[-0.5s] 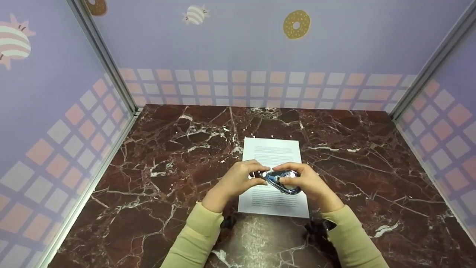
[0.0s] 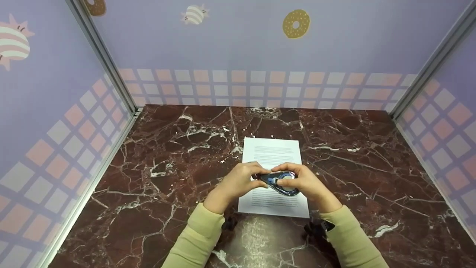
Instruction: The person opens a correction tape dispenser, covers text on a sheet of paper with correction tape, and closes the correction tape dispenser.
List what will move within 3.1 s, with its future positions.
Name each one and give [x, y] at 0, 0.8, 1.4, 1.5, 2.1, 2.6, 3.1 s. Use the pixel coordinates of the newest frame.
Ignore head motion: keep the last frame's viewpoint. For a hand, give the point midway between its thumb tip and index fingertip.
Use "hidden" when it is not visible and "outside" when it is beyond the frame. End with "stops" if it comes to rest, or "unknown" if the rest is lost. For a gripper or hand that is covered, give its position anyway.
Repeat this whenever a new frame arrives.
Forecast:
blue correction tape dispenser: [280, 182] [279, 178] [280, 175] [280, 175] [279, 176] [288, 175] [308, 169]
left hand: [267, 177] [267, 172] [267, 171] [267, 170] [267, 170] [260, 169] [241, 159]
right hand: [272, 174] [274, 169] [273, 173] [273, 172] [272, 173] [282, 172] [303, 166]

